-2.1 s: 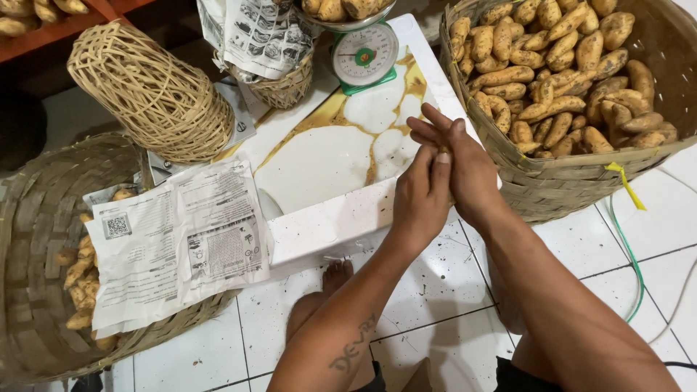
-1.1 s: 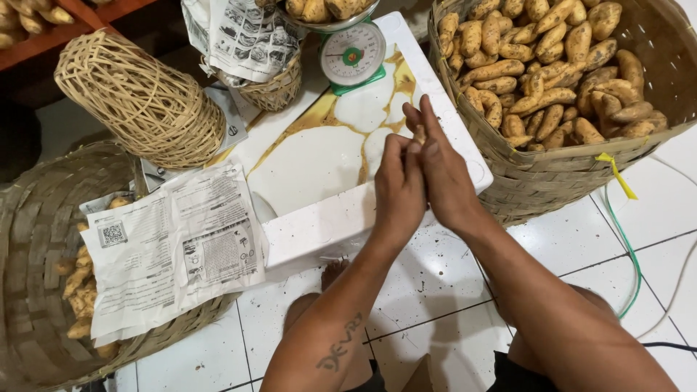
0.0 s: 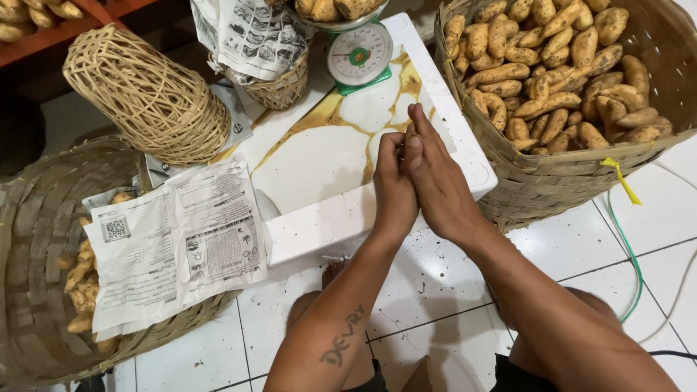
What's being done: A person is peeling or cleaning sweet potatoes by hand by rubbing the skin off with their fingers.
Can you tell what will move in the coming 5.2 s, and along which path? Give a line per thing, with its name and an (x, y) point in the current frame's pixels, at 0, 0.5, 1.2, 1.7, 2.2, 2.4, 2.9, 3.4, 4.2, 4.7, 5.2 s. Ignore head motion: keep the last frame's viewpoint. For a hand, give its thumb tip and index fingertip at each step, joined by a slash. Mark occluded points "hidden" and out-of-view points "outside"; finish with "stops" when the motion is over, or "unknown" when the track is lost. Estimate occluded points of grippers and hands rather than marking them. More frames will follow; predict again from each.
tapered yellow-brown sweet potato: (409, 135) (388, 129) (389, 146) (391, 142) (388, 141) (405, 142) (425, 161) (420, 161) (427, 163) (375, 145) (397, 152)
left hand: (411, 137)/(413, 144) (387, 127)/(398, 143) (376, 123)/(379, 131) (383, 128)/(387, 137) (383, 128)/(390, 131) (396, 130)/(407, 132) (402, 140)/(423, 144) (408, 132)/(420, 151) (409, 140)/(419, 152) (362, 122)/(376, 136) (395, 131)/(399, 141)
right hand: (414, 152)/(416, 107) (391, 174)/(395, 123) (386, 176)/(395, 127) (382, 183)/(397, 124) (383, 184)/(397, 121) (400, 159)/(407, 108) (425, 133)/(407, 112) (436, 133)/(399, 127) (441, 126)/(404, 127) (385, 185)/(384, 134) (394, 175)/(400, 121)

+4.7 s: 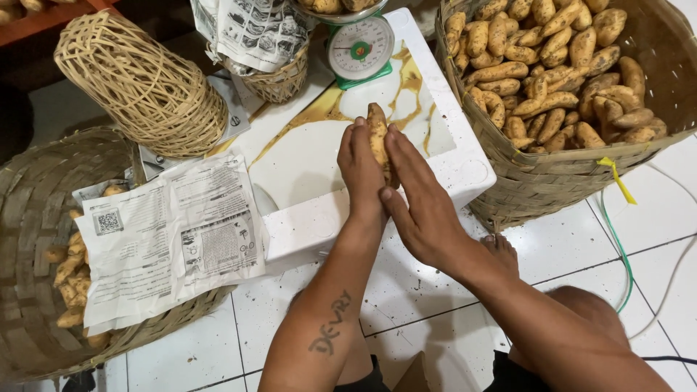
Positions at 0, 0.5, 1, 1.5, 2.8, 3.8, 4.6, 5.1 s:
tapered yellow-brown sweet potato: (379, 142) (401, 150) (412, 156) hidden (400, 137) (458, 174) (380, 133) (449, 171)
left hand: (367, 119)/(381, 133) (399, 128)/(402, 139) (407, 135)/(408, 145) (396, 130)/(407, 143) (396, 128)/(394, 129) (466, 167)/(462, 164) (361, 117)/(380, 130) (438, 141)/(441, 153)
right hand: (389, 183)/(389, 131) (399, 173)/(405, 118) (411, 169)/(414, 115) (393, 172)/(401, 112) (395, 158)/(407, 113) (514, 99)/(457, 80) (368, 210)/(383, 147) (471, 113)/(449, 86)

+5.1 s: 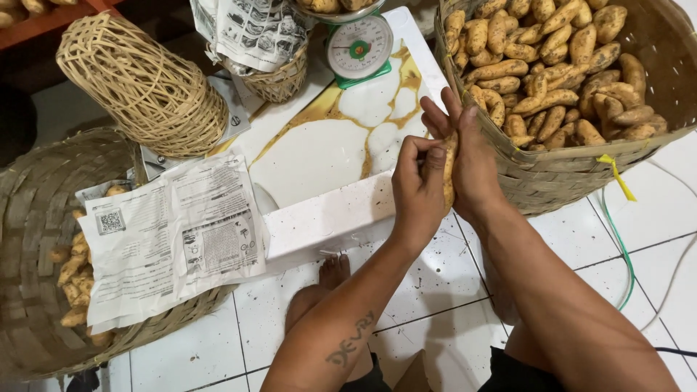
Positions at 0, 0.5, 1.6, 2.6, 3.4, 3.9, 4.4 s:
tapered yellow-brown sweet potato: (449, 169) (390, 140) (381, 122) (388, 126) hidden hidden (402, 153)
left hand: (437, 140)/(440, 151) (378, 121)/(385, 136) (376, 127)/(379, 115) (369, 123)/(386, 125) (394, 130)/(428, 135) (384, 126)/(421, 130) (352, 126)/(403, 117)
right hand: (470, 111)/(448, 84) (392, 176)/(401, 126) (382, 176)/(390, 133) (374, 197)/(381, 140) (425, 146)/(441, 93) (406, 156)/(407, 101) (407, 163)/(416, 112)

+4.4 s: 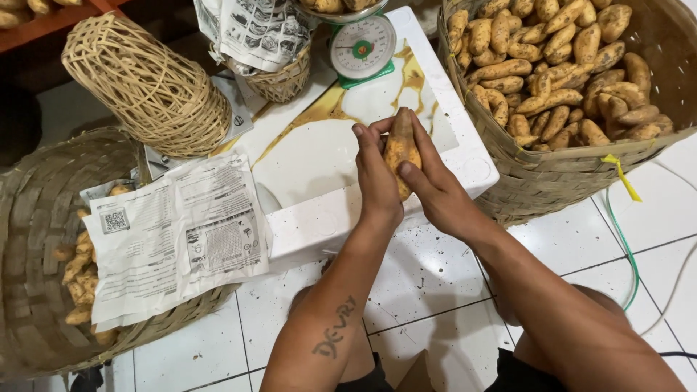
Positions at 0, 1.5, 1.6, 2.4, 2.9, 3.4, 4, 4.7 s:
left hand: (351, 127)/(401, 118) (350, 124)/(387, 105) stops
right hand: (405, 164)/(414, 112) (408, 170)/(404, 157) (407, 172)/(405, 164) (406, 174)/(402, 167) (407, 175)/(404, 166) (404, 178)/(405, 167) (405, 177)/(403, 161) (406, 176)/(403, 157)

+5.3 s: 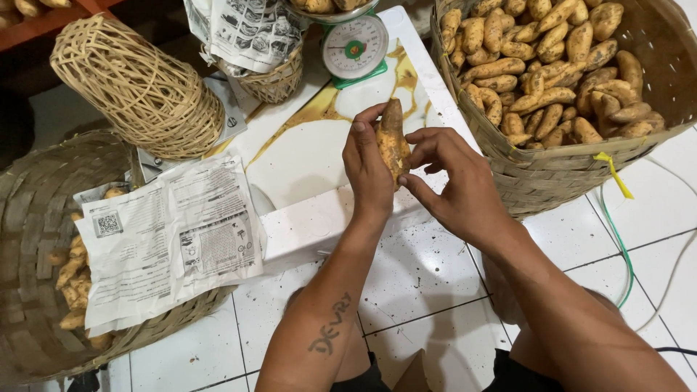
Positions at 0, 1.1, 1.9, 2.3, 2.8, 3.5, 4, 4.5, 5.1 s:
tapered yellow-brown sweet potato: (392, 145) (430, 156) (433, 158) (427, 163) (427, 163) (428, 163) (431, 158) (424, 134) (432, 162)
left hand: (356, 121)/(391, 106) (414, 140)/(433, 134) (424, 147)/(431, 125) (418, 153)/(428, 132) (420, 154)/(428, 131) (420, 147)/(430, 123) (422, 138)/(429, 108) (405, 133)/(410, 111) (421, 143)/(425, 117)
right hand: (404, 174)/(411, 162) (442, 127)/(420, 122) (444, 125)/(418, 105) (432, 133)/(410, 115) (433, 133)/(410, 115) (433, 132)/(415, 112) (431, 136)/(426, 100) (423, 138)/(419, 103) (438, 124)/(417, 121)

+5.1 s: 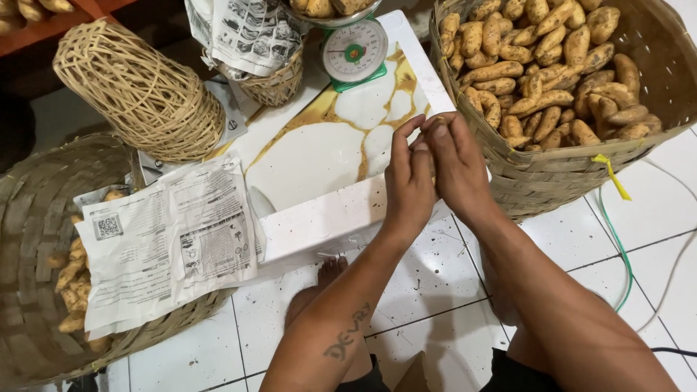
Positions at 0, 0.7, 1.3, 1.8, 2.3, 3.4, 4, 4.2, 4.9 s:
tapered yellow-brown sweet potato: (431, 163) (422, 165) (413, 143) (415, 153) (417, 155) (420, 157) (423, 137) (429, 136) (438, 150)
left hand: (420, 144)/(424, 118) (413, 141)/(417, 118) (399, 137)/(406, 117) (394, 129)/(406, 114) (395, 131)/(410, 119) (397, 133)/(415, 120) (409, 139)/(406, 126) (412, 149)/(403, 121) (431, 150)/(427, 116)
right hand: (436, 126)/(416, 123) (423, 137)/(411, 120) (415, 146)/(411, 106) (493, 180)/(501, 194) (488, 167)/(482, 171) (455, 164)/(451, 140) (419, 147)/(408, 119) (429, 136)/(414, 132) (456, 120)/(426, 137)

